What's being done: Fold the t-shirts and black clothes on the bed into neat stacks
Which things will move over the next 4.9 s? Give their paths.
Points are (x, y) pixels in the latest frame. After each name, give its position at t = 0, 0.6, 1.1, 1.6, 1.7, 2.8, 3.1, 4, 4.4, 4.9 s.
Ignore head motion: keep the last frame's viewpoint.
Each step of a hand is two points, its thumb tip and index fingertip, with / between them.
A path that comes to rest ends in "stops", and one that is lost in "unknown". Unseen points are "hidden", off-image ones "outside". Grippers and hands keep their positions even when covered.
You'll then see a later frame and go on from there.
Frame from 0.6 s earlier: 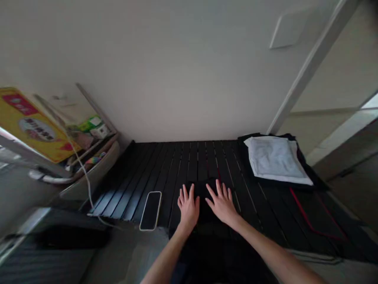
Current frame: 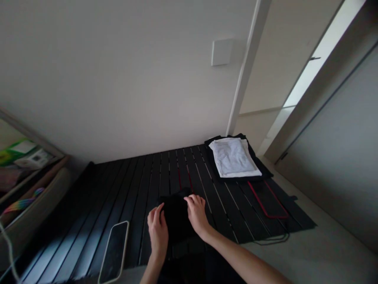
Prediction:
small folded black garment: (176, 216) (189, 207) (227, 156) (227, 156) (227, 155) (49, 149) hidden hidden hidden hidden
pile of black clothes: (237, 163) (237, 163) (237, 163) (236, 159) (236, 158) (16, 182) (45, 223) (69, 225) (54, 222) (69, 227)
phone in red case: (268, 199) (268, 199) (268, 199) (268, 199) (268, 199) (268, 199) (268, 199) hidden hidden (248, 211)
plain white t-shirt: (235, 163) (235, 163) (235, 163) (233, 140) (234, 140) (101, 161) (82, 197) (90, 184) (86, 184) (100, 184)
left hand: (162, 213)/(163, 204) (179, 205)/(176, 191) (221, 165)/(209, 157) (228, 162)/(221, 162) (228, 162)/(223, 163) (51, 152)/(46, 163) (86, 185)/(79, 196) (130, 176)/(132, 174) (98, 176)/(98, 175) (139, 187)/(139, 177)
right hand: (191, 205)/(183, 198) (200, 200)/(190, 188) (236, 154)/(240, 144) (234, 156)/(250, 154) (235, 156)/(249, 155) (225, 205)/(224, 189) (203, 201)/(202, 190) (245, 219)/(237, 198) (242, 218)/(238, 199) (255, 220)/(245, 203)

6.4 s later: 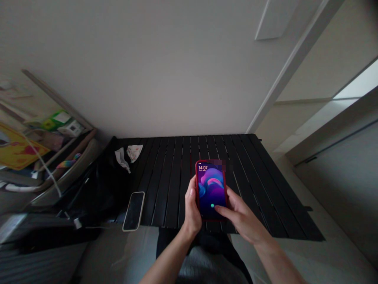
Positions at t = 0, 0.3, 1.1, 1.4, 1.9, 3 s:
right hand: (215, 203)/(212, 184) (223, 189)/(210, 183) (210, 210)/(210, 183) (205, 204)/(210, 184) (214, 216)/(212, 184) (211, 208)/(213, 184)

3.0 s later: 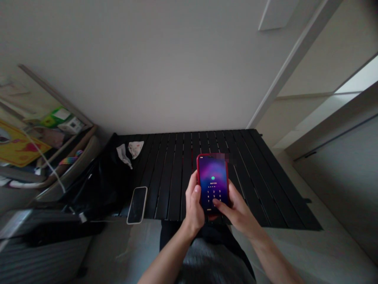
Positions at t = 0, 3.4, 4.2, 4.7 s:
phone in red case: (213, 185) (274, 192) stops
patterned baby t-shirt: (136, 148) (142, 155) (193, 189) (194, 175)
left hand: (197, 184)/(201, 170) (148, 165)/(149, 166) (154, 166)/(154, 166) (143, 169)/(141, 168)

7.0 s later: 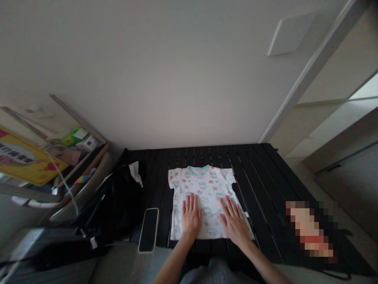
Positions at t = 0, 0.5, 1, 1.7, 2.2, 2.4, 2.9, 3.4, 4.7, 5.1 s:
patterned baby t-shirt: (207, 202) (207, 202) (210, 203) (214, 202) (215, 203) (214, 204) (205, 205) (206, 205) (202, 205) (201, 196)
left hand: (200, 210)/(197, 196) (175, 181)/(173, 176) (180, 176)/(179, 170) (200, 195)/(199, 183) (201, 195)/(199, 182) (201, 194)/(199, 182) (196, 196)/(193, 183) (200, 195)/(199, 183) (190, 212)/(194, 212) (195, 201)/(191, 189)
right hand: (220, 215)/(220, 199) (179, 269)/(169, 239) (184, 268)/(181, 226) (202, 233)/(199, 218) (222, 181)/(225, 174) (221, 183)/(224, 172) (191, 184)/(189, 174) (229, 214)/(229, 214) (218, 215)/(215, 217) (207, 204)/(207, 191)

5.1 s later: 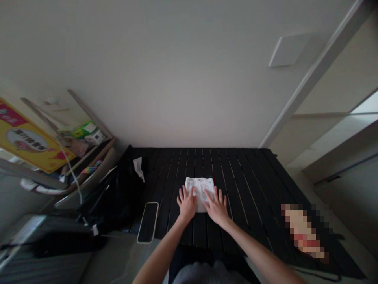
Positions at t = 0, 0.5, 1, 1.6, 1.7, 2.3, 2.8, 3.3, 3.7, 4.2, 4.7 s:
patterned baby t-shirt: (200, 193) (200, 193) (250, 165) (263, 166) stops
plain white t-shirt: (138, 167) (138, 167) (138, 167) (138, 167) (138, 167) (138, 166) (138, 163) (151, 152) (204, 182) (203, 187) (206, 199)
small light gray garment: hidden hidden hidden hidden hidden hidden hidden (163, 160) (154, 157) stops
left hand: (194, 197)/(191, 185) (195, 198)/(197, 192) (249, 180)/(251, 167) (193, 189)/(195, 181) (171, 187)/(172, 179) (144, 179)/(145, 178) (139, 173)/(142, 173) (152, 149)/(152, 148) (181, 158)/(183, 159) (204, 194)/(206, 196) (208, 206)/(202, 194)
right hand: (205, 200)/(207, 189) (210, 200)/(207, 191) (263, 173)/(262, 164) (248, 182)/(252, 174) (238, 187)/(241, 178) (222, 205)/(223, 195) (221, 207)/(221, 199) (208, 200)/(208, 188) (222, 184)/(220, 182) (223, 181)/(222, 178) (220, 197)/(216, 189)

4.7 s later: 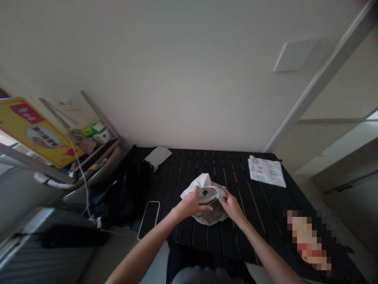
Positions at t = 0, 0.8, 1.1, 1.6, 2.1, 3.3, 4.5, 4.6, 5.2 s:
plain white t-shirt: (207, 200) (217, 217) (218, 218) (227, 224) (224, 218) (209, 195) (211, 201) (210, 201) (221, 201)
left hand: (208, 207)/(203, 195) (190, 195)/(192, 194) (181, 182)/(184, 181) (199, 218)/(204, 201) (157, 184)/(164, 180) (179, 205)/(185, 197) (172, 177)/(172, 175) (171, 174)/(172, 173) (207, 178)/(208, 171)
right hand: (221, 199)/(217, 191) (236, 191)/(229, 185) (230, 204)/(227, 199) (232, 188)/(226, 188) (250, 199)/(246, 200) (228, 208)/(226, 200) (182, 251)/(176, 225) (183, 247)/(177, 223) (205, 233)/(205, 215)

